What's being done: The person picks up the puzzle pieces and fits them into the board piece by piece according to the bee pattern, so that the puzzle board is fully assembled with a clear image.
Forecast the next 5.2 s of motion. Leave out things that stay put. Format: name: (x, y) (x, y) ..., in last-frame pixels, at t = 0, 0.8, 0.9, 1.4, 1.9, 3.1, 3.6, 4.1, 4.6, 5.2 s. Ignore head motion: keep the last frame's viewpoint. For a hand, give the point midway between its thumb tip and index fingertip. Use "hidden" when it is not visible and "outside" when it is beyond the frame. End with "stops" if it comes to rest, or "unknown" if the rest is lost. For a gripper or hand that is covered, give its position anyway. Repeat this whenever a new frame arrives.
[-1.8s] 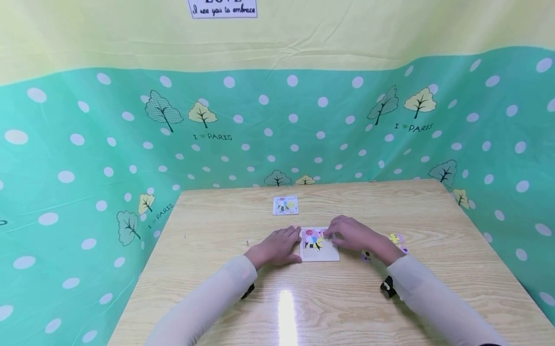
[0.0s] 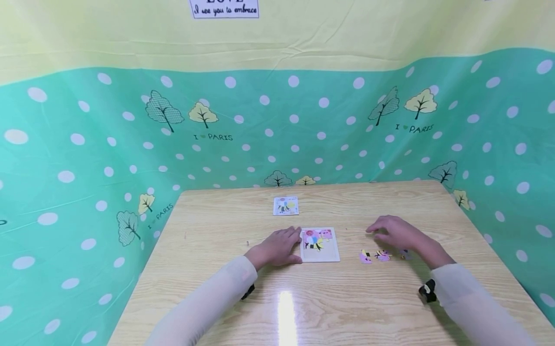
yellow bee-face puzzle piece: hidden hidden hidden (396, 239) (396, 239) (377, 236) (362, 237) (347, 239) (334, 242) (327, 244)
right hand: (370, 236) (384, 237) (386, 237) (394, 241) (393, 241) (376, 237) (360, 238) (345, 240) (332, 243) (325, 245)

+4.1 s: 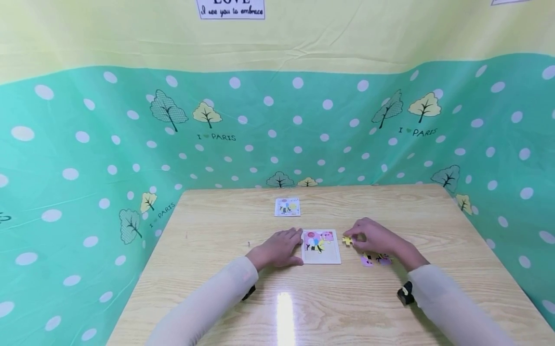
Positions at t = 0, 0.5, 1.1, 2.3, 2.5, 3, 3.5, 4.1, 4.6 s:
yellow bee-face puzzle piece: (349, 241) (336, 244) (328, 246) stops
right hand: (347, 242) (334, 245) (326, 246) (326, 247) (325, 247) (327, 247) (337, 245) (348, 248) (358, 254)

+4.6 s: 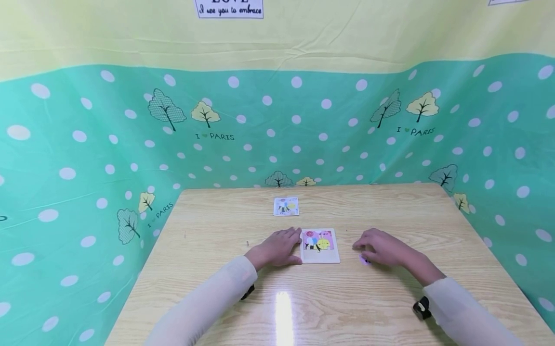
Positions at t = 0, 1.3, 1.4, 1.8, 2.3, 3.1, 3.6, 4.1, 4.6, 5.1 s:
pink corner puzzle piece with bee tail: (365, 259) (364, 258) (364, 258) (360, 255) (349, 253) (325, 251) (314, 253) stops
right hand: (356, 253) (361, 261) (361, 261) (357, 258) (345, 256) (322, 254) (310, 256) stops

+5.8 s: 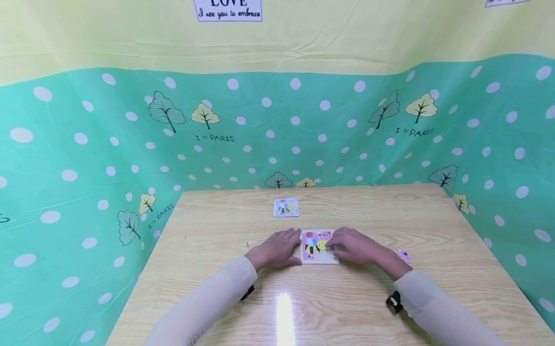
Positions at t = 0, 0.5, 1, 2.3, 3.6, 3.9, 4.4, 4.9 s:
pink edge puzzle piece with bee belly and legs: hidden hidden hidden (380, 257) (366, 251) (357, 250) (347, 248) (334, 249)
right hand: (328, 253) (342, 251) (354, 248) (376, 260) (362, 253) (354, 253) (344, 250) (330, 252)

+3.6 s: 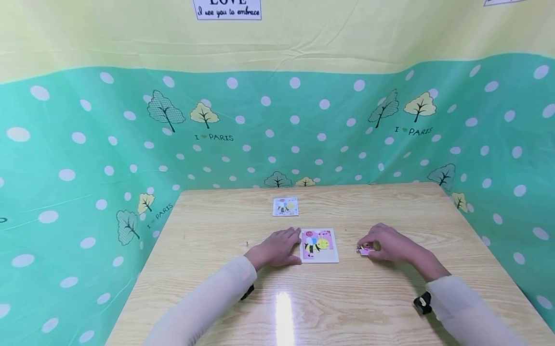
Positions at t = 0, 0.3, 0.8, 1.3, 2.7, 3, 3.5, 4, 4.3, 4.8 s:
pink edge puzzle piece with bee belly and legs: (365, 250) (357, 249) (346, 247) (333, 248) (320, 253) stops
right hand: (361, 252) (354, 252) (343, 249) (330, 251) (315, 255) (314, 256) (316, 257) (318, 255) (323, 251) (335, 247)

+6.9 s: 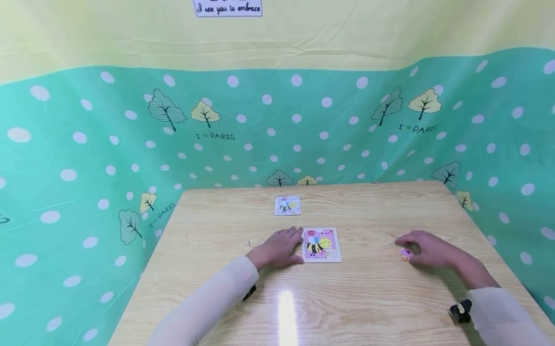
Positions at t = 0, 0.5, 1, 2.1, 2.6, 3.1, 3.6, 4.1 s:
pink corner puzzle piece with orange spot: (407, 254) (407, 254) (404, 252) (367, 245) (351, 247) (335, 254) (329, 255) (330, 255)
right hand: (401, 255) (402, 259) (399, 256) (364, 247) (347, 249) (333, 255) (326, 257) (328, 256)

